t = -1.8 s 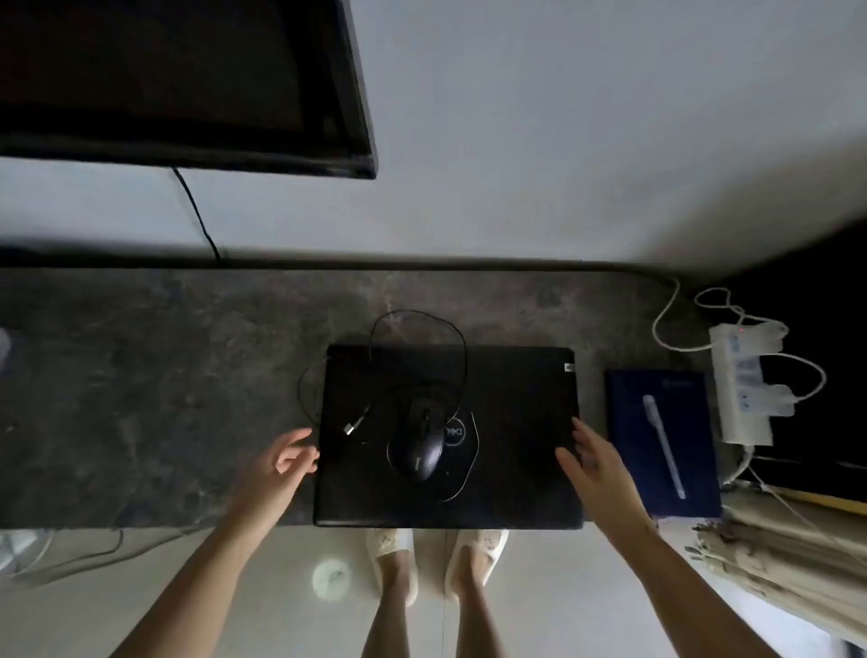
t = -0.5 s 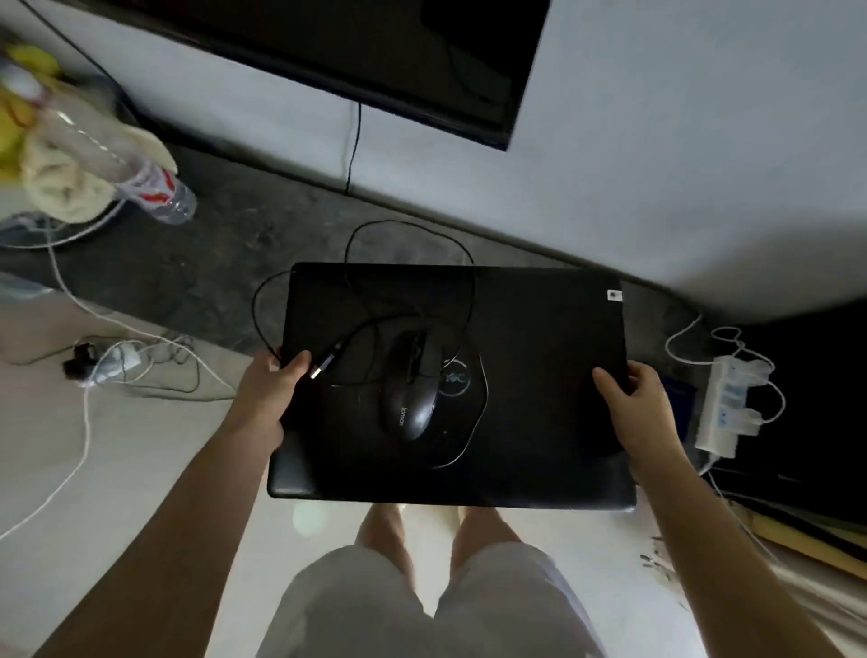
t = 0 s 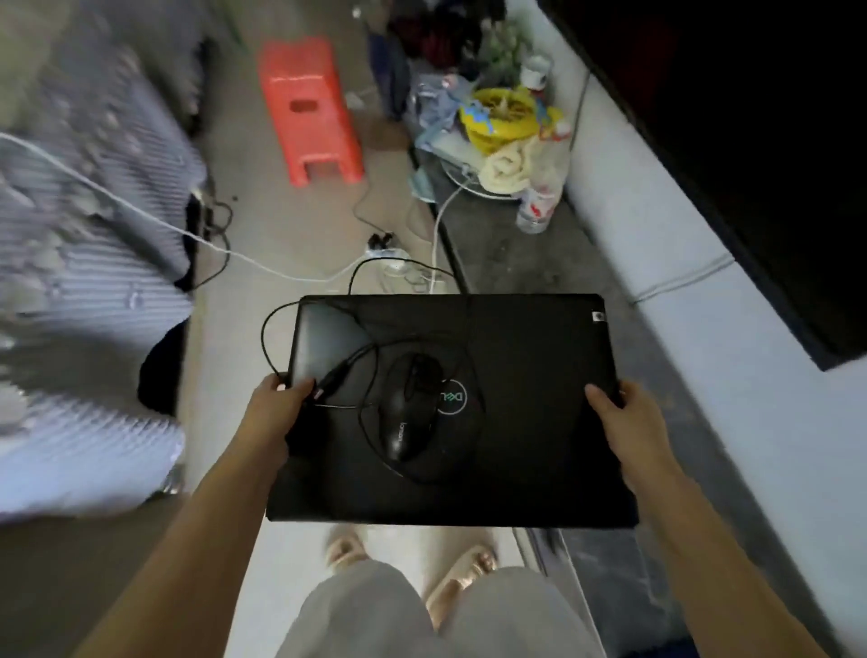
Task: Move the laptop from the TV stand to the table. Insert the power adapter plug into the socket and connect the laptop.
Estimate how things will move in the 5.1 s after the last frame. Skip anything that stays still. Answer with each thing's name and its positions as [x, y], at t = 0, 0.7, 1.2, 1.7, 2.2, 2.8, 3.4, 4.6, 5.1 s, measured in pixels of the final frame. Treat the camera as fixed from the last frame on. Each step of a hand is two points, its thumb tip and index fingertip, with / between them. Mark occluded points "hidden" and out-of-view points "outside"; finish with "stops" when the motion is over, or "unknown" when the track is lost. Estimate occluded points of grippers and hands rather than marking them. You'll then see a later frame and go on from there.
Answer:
black Dell laptop: [452, 404] [17, 477] outside outside outside outside stops
black wired mouse: [410, 406] outside outside outside outside outside stops
left hand: [313, 378]/[306, 378] outside outside outside outside outside outside outside outside
right hand: [585, 383]/[592, 384] outside/[27, 366] outside outside outside outside outside outside outside

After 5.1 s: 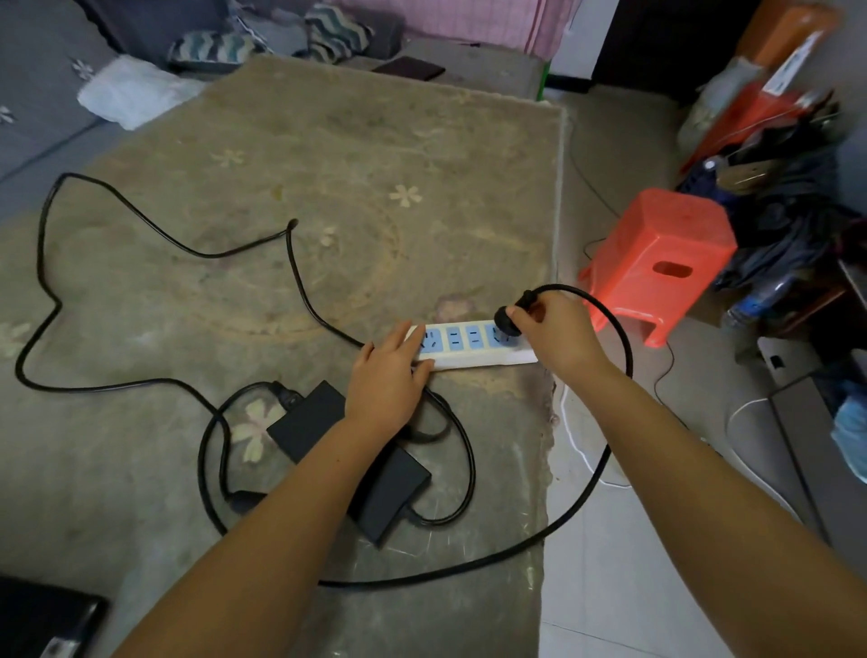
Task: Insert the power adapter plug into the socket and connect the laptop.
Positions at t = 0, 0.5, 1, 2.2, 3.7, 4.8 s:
black power adapter with cables: [352, 461] [356, 464] [359, 462] [301, 486] [108, 463] [233, 458]
left hand: [428, 357]/[419, 321] [427, 355]/[419, 321] [426, 356]/[418, 323] outside outside outside
right hand: [512, 305]/[519, 318] [517, 302]/[525, 317] [499, 320]/[508, 329] [143, 519]/[184, 462] outside outside

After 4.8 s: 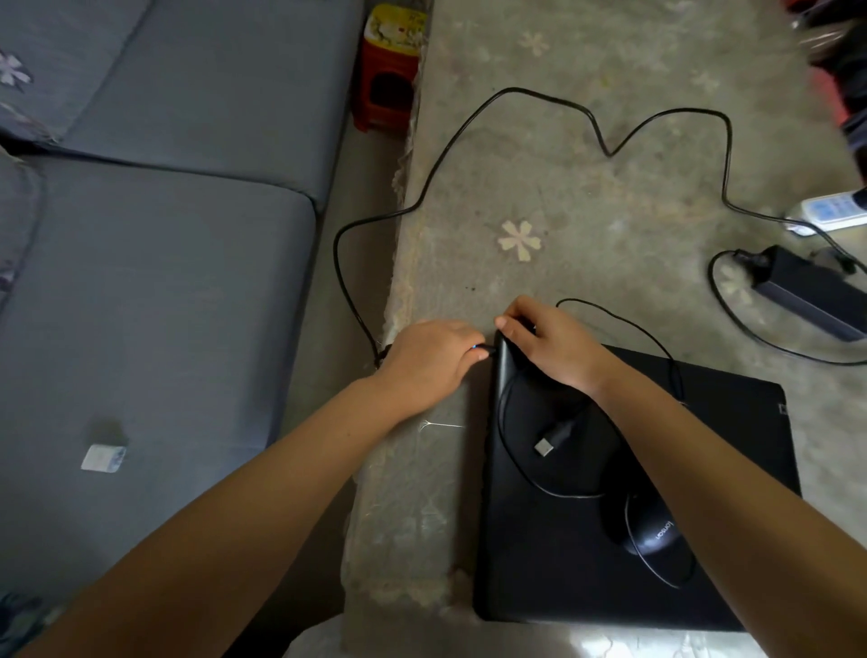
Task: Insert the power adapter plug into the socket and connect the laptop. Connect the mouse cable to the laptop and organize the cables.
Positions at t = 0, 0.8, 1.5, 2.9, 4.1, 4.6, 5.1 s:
black wired mouse: [639, 509] [630, 491] outside outside stops
left hand: [483, 343]/[470, 347] [565, 436]/[537, 399] outside [817, 189]/[854, 194] [275, 235]/[238, 214] [473, 437]/[472, 465] [475, 425]/[493, 446]
right hand: [495, 316]/[505, 330] [623, 466]/[673, 454] outside [739, 379]/[723, 375] [741, 335]/[733, 326] [558, 455]/[555, 423] [454, 607]/[503, 503]

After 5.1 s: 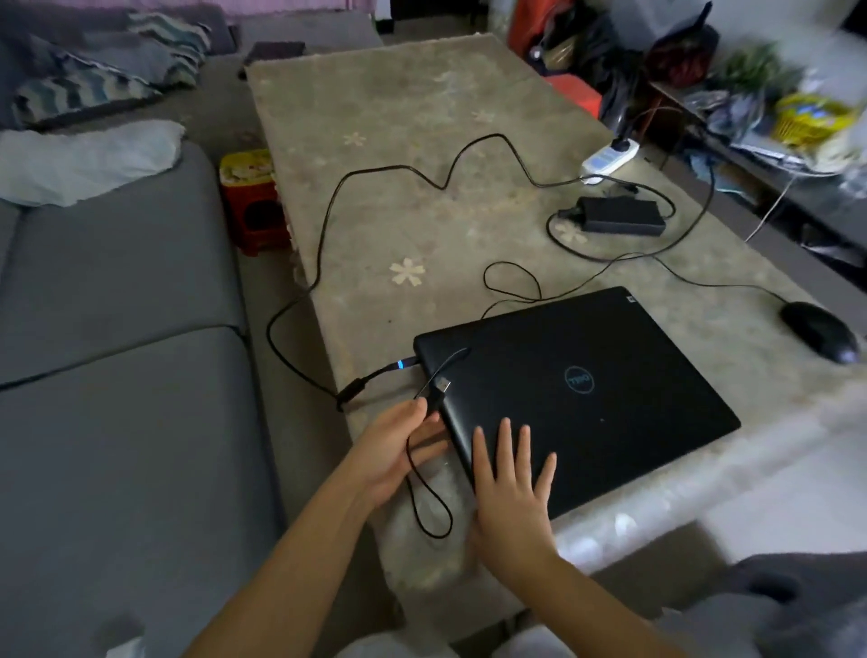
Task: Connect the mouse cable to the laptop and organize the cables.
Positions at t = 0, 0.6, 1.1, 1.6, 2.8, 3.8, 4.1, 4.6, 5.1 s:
black Dell laptop: [578, 391] [580, 382] [581, 385] [581, 380] [586, 373] [577, 382] [574, 396] stops
left hand: [427, 402]/[444, 406] [448, 430]/[454, 457] [454, 428]/[461, 453] [462, 427]/[473, 453] [468, 398]/[485, 421] [470, 408]/[477, 433] [410, 408]/[407, 408] [464, 371]/[454, 350] [481, 351]/[468, 348]
right hand: [487, 557]/[485, 457] [512, 481]/[512, 404] [518, 481]/[513, 403] [526, 477]/[524, 396] [539, 469]/[534, 385] [515, 478]/[509, 400] [482, 542]/[483, 463] [550, 374]/[541, 357] [549, 303]/[546, 304]

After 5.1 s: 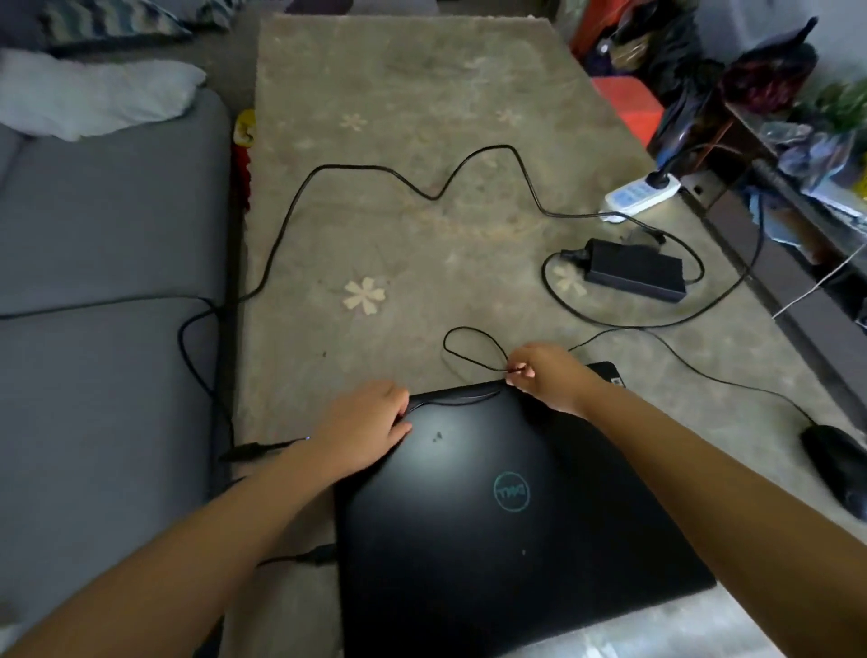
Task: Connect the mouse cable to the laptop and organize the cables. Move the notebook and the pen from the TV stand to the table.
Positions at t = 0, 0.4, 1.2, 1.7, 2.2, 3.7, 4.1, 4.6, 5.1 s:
left hand: [411, 419]/[399, 410] [286, 283]/[284, 294] [406, 450]/[416, 423] [584, 609]/[621, 605] outside outside outside outside outside
right hand: [509, 374]/[509, 373] [537, 286]/[539, 286] [648, 434]/[653, 381] outside outside outside outside outside outside

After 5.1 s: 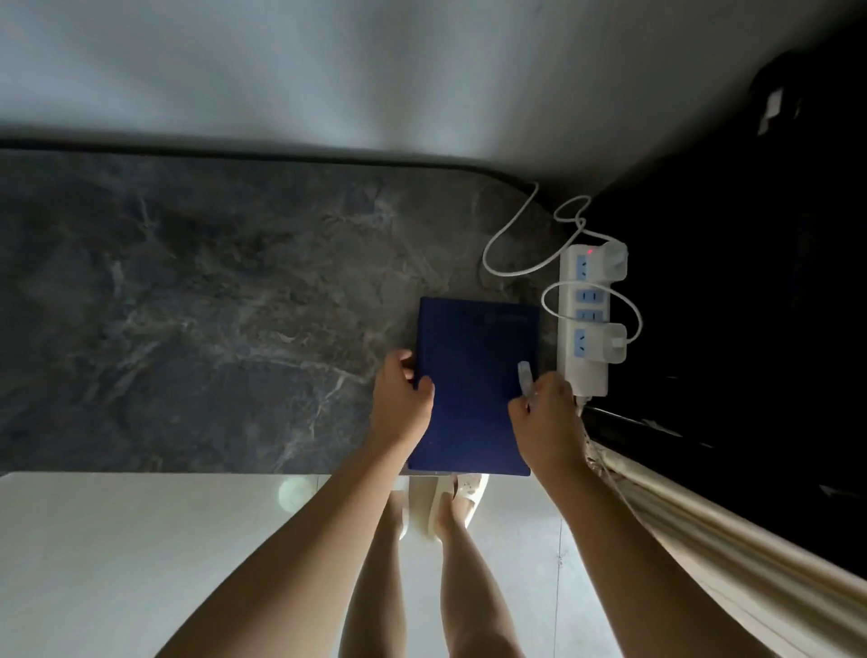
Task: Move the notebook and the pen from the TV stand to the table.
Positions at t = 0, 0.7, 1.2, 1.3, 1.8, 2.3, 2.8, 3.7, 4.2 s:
dark blue notebook: [473, 385] [348, 497] hidden hidden hidden hidden hidden hidden hidden
white translucent pen: [532, 407] [696, 533] hidden hidden hidden hidden hidden hidden hidden
left hand: [426, 378]/[418, 357] [2, 486]/[118, 391] unknown
right hand: [524, 396]/[534, 395] [585, 437]/[531, 388] unknown

